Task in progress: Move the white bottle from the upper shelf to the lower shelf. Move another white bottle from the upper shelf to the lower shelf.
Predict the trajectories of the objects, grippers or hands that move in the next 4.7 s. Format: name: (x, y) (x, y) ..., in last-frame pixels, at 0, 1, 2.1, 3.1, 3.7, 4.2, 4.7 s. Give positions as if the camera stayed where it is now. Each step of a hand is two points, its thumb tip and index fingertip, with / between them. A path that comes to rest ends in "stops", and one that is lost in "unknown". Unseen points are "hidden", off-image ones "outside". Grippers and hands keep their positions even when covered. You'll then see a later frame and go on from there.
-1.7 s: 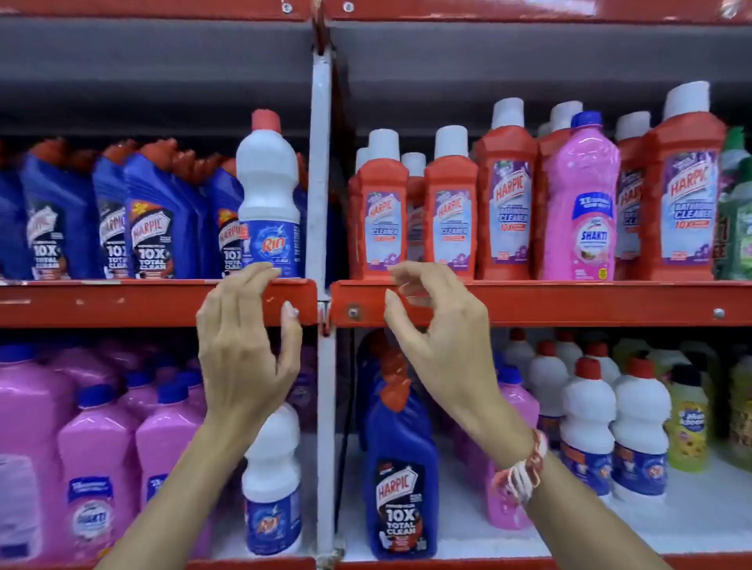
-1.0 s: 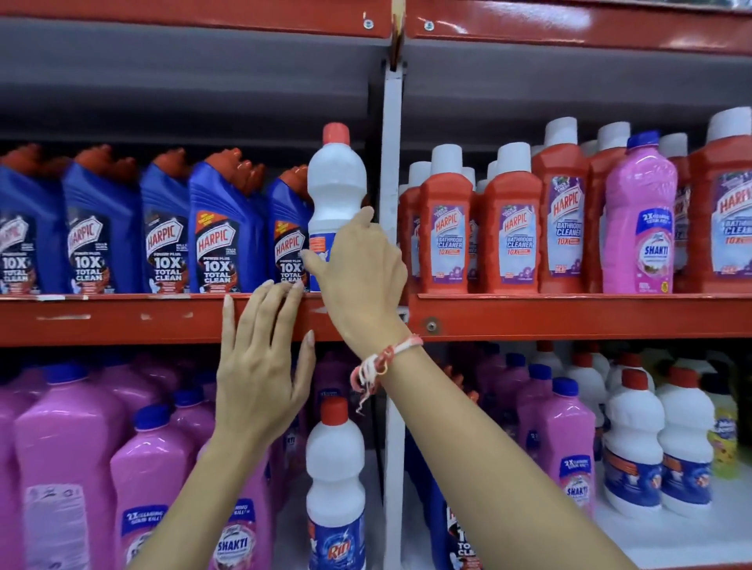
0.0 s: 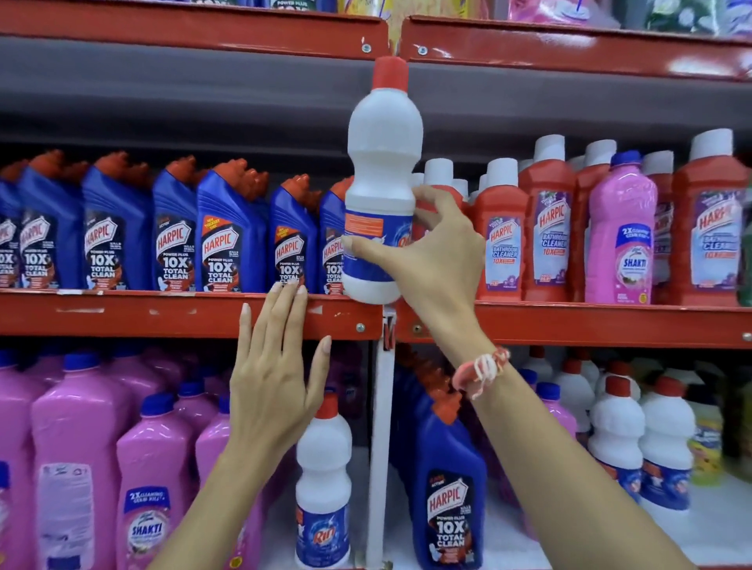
white Rin bottle with red cap: (382, 182) (674, 373) (730, 472) stops
white Rin bottle with red cap: (323, 482) (323, 482) (323, 482) (323, 482) (323, 482) (327, 462) (334, 456)
left hand: (320, 333)/(296, 286) (578, 455)/(562, 407) (612, 538)/(591, 491) (538, 557)/(532, 531) outside/(291, 560) outside/(278, 564) outside/(285, 569)
right hand: (344, 231)/(402, 190) (673, 447)/(693, 375) (747, 533)/outside (642, 537)/(642, 517) (361, 545)/(365, 507) (298, 513)/(354, 477) (307, 507)/(350, 463)

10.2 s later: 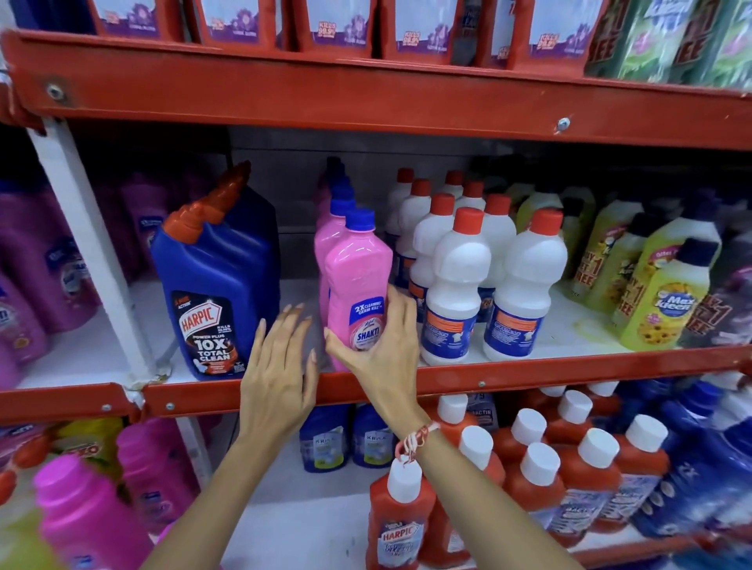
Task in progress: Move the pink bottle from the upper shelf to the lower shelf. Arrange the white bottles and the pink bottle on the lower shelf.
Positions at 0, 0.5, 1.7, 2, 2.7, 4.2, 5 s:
left hand: (308, 348)/(303, 316) (366, 343)/(355, 311) (523, 310)/(513, 300) (517, 310)/(511, 307) (456, 313)/(477, 316) (347, 322)/(379, 323) (304, 315)/(337, 318)
right hand: (328, 332)/(381, 288) (436, 312)/(440, 290) (569, 292)/(530, 311) (570, 288)/(532, 328) (501, 305)/(461, 318) (449, 316)/(424, 337) (372, 305)/(356, 320)

